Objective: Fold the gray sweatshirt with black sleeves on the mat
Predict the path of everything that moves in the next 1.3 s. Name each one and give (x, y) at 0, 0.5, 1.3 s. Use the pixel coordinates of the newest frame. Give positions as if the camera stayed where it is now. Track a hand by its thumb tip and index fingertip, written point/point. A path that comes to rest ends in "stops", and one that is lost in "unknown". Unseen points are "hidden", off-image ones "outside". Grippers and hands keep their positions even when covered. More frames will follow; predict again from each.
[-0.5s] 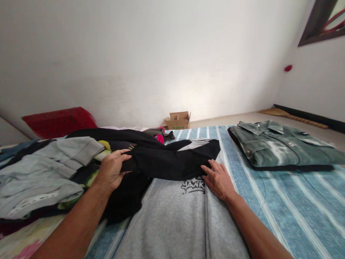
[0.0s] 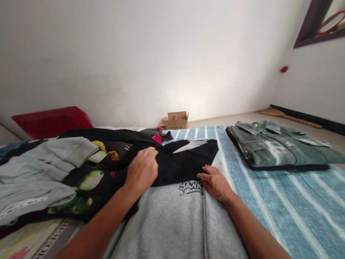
left hand: (154, 162)/(160, 155) (204, 159)/(206, 156) (207, 157)/(204, 151)

